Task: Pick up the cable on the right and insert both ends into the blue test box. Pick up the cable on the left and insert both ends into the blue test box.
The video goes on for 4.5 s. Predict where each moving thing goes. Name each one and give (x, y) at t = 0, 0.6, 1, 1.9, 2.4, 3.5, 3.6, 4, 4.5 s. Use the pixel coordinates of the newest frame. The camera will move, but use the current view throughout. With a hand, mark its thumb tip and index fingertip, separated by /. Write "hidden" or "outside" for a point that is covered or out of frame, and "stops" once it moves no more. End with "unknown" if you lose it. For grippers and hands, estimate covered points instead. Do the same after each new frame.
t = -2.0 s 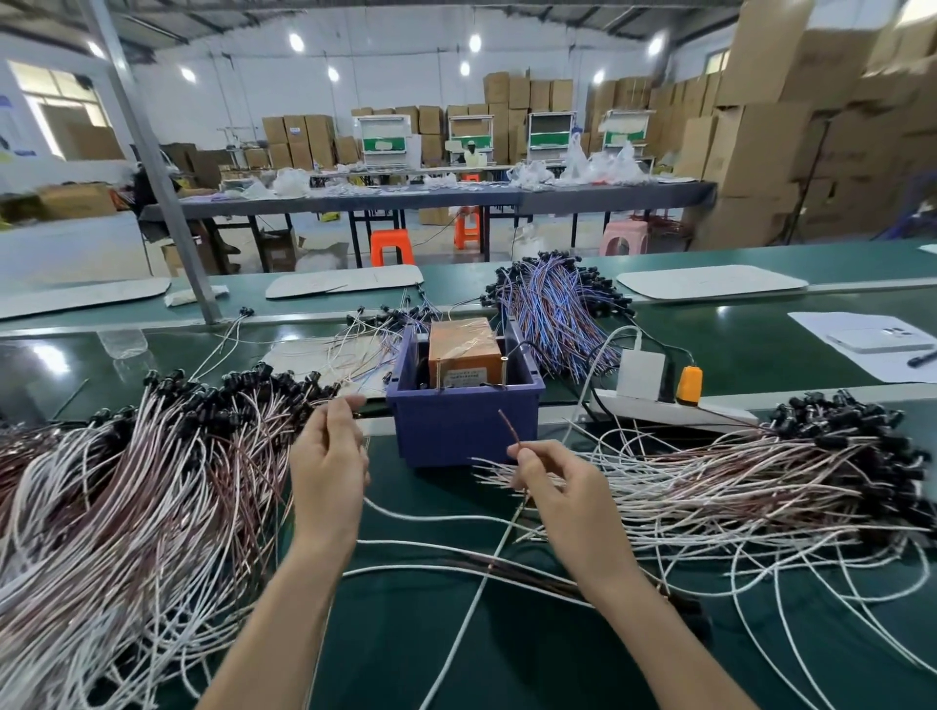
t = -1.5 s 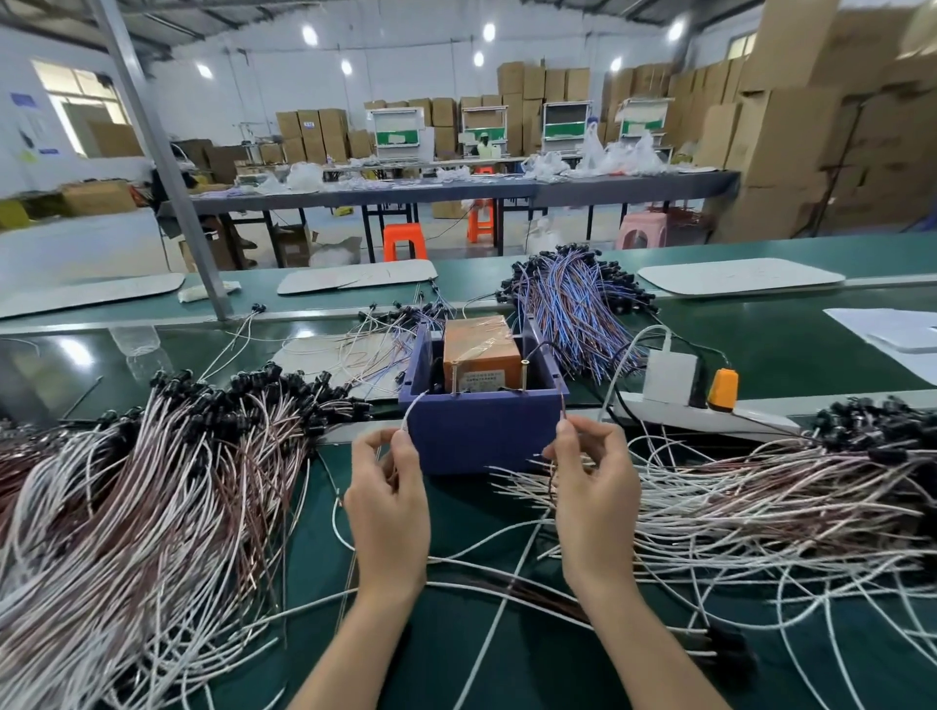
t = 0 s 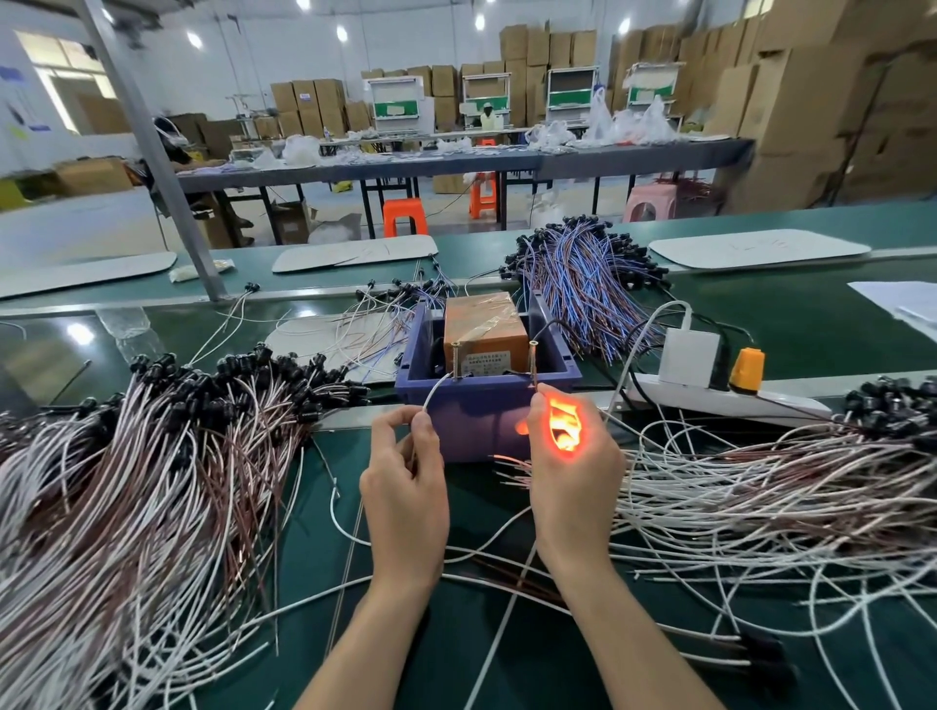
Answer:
white and brown cable with black lamp socket: (477, 549) (484, 546) (452, 547) (864, 413) hidden hidden hidden hidden hidden
white and brown cable with black lamp socket: (504, 564) (504, 564) (504, 564) (504, 564) (741, 701) (627, 610) (617, 615) (600, 655) (601, 648)
left hand: (422, 416)/(431, 421) (405, 416)/(418, 414) (599, 502)/(607, 441) (779, 413)/(756, 369) (621, 608)/(618, 583) (563, 531)/(565, 516) (547, 529)/(553, 526) (511, 549)/(506, 557) (514, 497)/(502, 504)
right hand: (538, 391)/(538, 385) (560, 395)/(551, 387) (651, 393)/(623, 409) outside (793, 419)/(812, 375) (596, 490)/(563, 515) (595, 502)/(565, 533) (631, 510)/(603, 538) (616, 478)/(606, 535)

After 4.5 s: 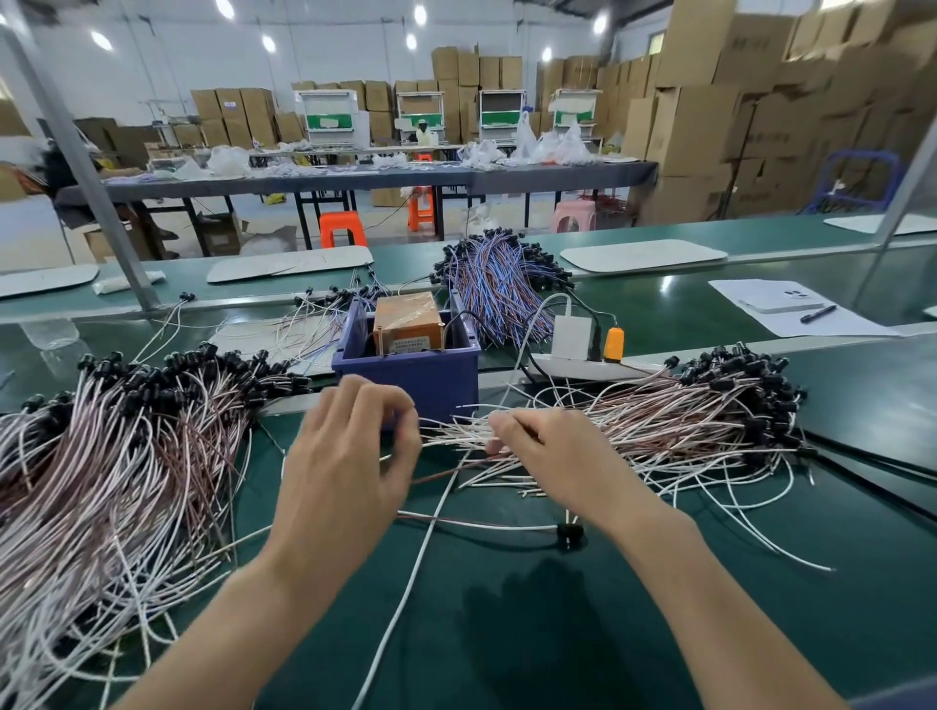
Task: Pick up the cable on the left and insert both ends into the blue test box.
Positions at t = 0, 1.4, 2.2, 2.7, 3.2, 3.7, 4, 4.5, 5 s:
white and brown cable with black lamp socket: (442, 454) (427, 408) (398, 446) (406, 482) (404, 488) (399, 488) stops
left hand: (416, 419)/(409, 426) (417, 405)/(449, 409) (294, 382)/(319, 410) (318, 407)/(341, 408) (317, 409)/(337, 414) stops
right hand: (493, 409)/(491, 454) (432, 427)/(409, 426) (443, 404)/(430, 412) (486, 381)/(487, 382) (481, 385)/(479, 376) (462, 378)/(458, 373) (457, 378)/(453, 372) (451, 378)/(446, 371) (448, 379)/(445, 370)

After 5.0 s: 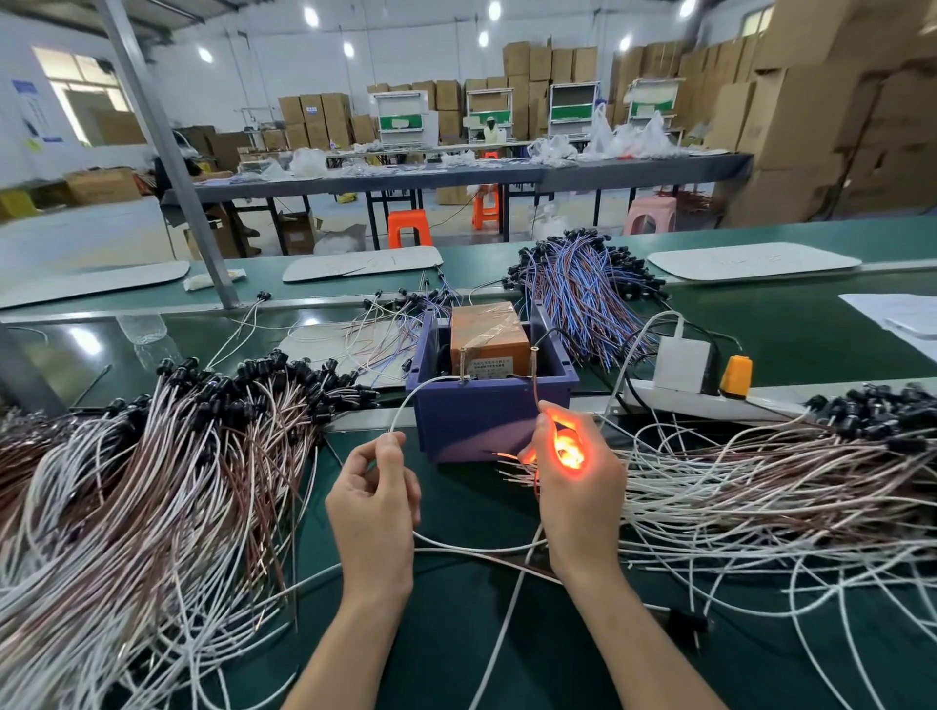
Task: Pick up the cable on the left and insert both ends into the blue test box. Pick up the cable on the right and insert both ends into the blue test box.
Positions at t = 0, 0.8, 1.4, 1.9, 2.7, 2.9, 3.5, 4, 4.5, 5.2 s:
white and brown cable with black lamp socket: (477, 550) (563, 533) (626, 507) (724, 422) hidden hidden hidden hidden hidden hidden
white and brown cable with black lamp socket: (454, 552) (454, 552) (454, 552) (454, 552) (533, 575) (529, 551) (526, 489) (502, 563) (483, 539) (462, 495)
left hand: (385, 437)/(404, 443) (532, 491)/(522, 423) (576, 512)/(575, 502) (721, 411)/(706, 369) (526, 569)/(541, 617) (524, 525)/(539, 548) (465, 435)/(504, 451) (474, 455)/(512, 471) (460, 454)/(480, 423) (402, 434)/(424, 421)
right hand: (541, 416)/(538, 405) (650, 413)/(617, 400) (836, 366)/(838, 360) outside (565, 568)/(567, 556) (575, 571)/(578, 573) (726, 472)/(727, 520) (544, 449)/(524, 505) (475, 498)/(455, 490) (483, 503)/(483, 507)

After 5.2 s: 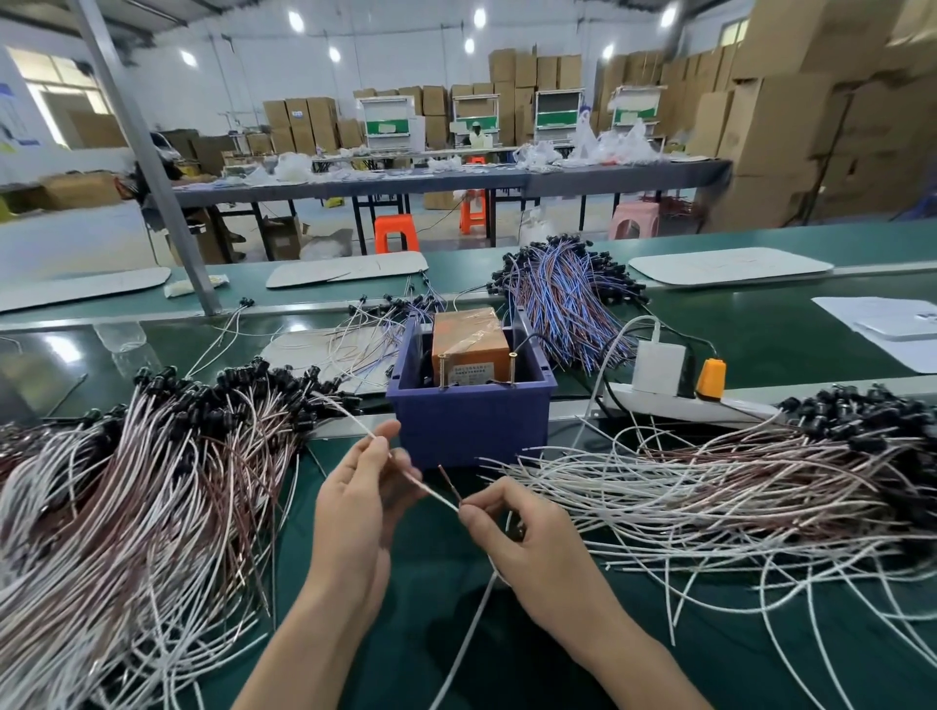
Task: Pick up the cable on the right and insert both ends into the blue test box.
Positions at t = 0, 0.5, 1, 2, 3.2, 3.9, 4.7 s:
white and brown cable with black lamp socket: (444, 501) (479, 572) (477, 570) (476, 580) (476, 584) (475, 583) (472, 571)
left hand: (382, 442)/(404, 428) (394, 478)/(420, 451) (396, 479)/(419, 479) (414, 479)/(428, 443) (414, 486)/(432, 446) (420, 485)/(444, 456) (391, 468)/(401, 469)
right hand: (462, 508)/(462, 512) (560, 441)/(548, 452) (575, 442)/(567, 423) (528, 406)/(520, 406) (530, 414)/(517, 404) stops

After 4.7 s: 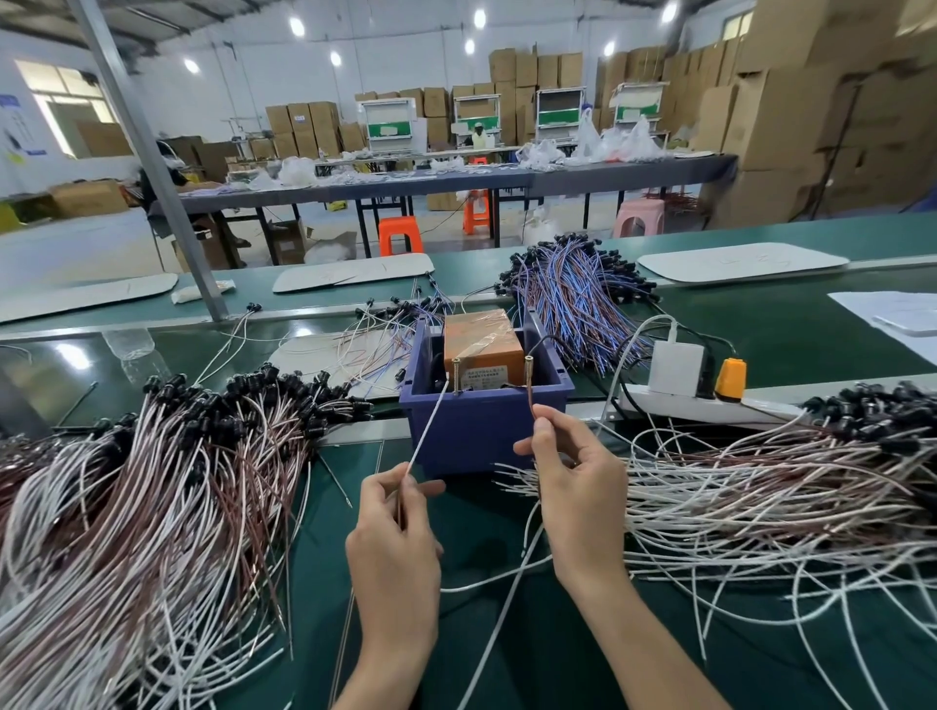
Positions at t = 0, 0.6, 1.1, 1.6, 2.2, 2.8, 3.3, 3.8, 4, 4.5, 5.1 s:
white and brown cable with black lamp socket: (490, 580) (492, 580) (494, 579) (483, 568) (483, 566) (484, 567) (484, 567) (483, 574) (516, 590) (576, 547) (562, 519)
left hand: (406, 476)/(417, 477) (405, 476)/(415, 480) (412, 478)/(423, 478) (390, 483)/(392, 451) (403, 493)/(400, 459) (408, 494)/(406, 462) (410, 493)/(409, 460) (371, 474)/(340, 436) (423, 469)/(384, 414) (569, 552)/(574, 546) (529, 534)/(533, 526)
right hand: (543, 419)/(532, 410) (544, 421)/(532, 410) (544, 418)/(530, 409) (540, 419)/(529, 408) (540, 419)/(527, 408) (542, 418)/(528, 409) (540, 418)/(530, 407) (558, 428)/(540, 421) (601, 435)/(562, 435) (687, 425)/(689, 468) (755, 451)/(770, 484)

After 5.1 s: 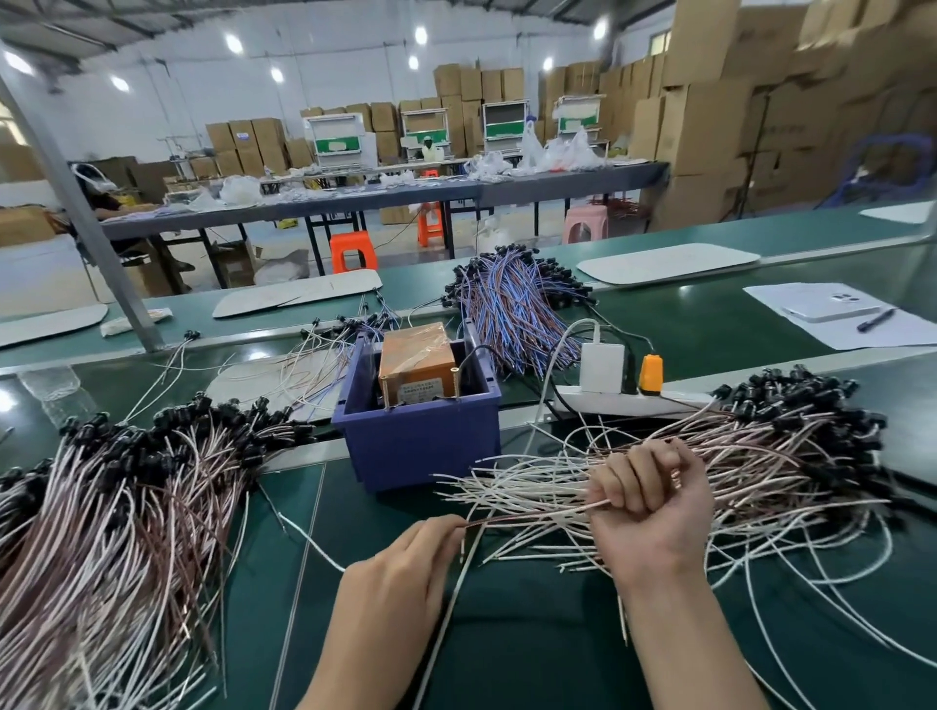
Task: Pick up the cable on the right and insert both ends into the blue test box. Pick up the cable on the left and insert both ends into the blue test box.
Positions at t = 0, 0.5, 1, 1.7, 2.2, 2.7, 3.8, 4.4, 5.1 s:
white and brown cable with black lamp socket: (490, 521) (488, 456) (667, 416) hidden hidden hidden hidden hidden hidden
white and brown cable with black lamp socket: hidden hidden hidden hidden hidden (191, 509) (386, 508) (387, 494) (381, 557)
left hand: (460, 539)/(465, 531) (456, 494)/(467, 480) (678, 391)/(661, 377) (275, 527)/(285, 541) (183, 524)/(159, 556) (204, 469)/(211, 480) (400, 529)/(413, 504) (295, 483)/(336, 472) (277, 490)/(301, 468)
right hand: (659, 439)/(671, 468) (662, 481)/(682, 435) (662, 487)/(691, 434) (390, 541)/(370, 494) (426, 528)/(402, 503) (435, 519)/(406, 503) (424, 524)/(406, 518) (419, 536)/(403, 514) (431, 526)/(410, 522)

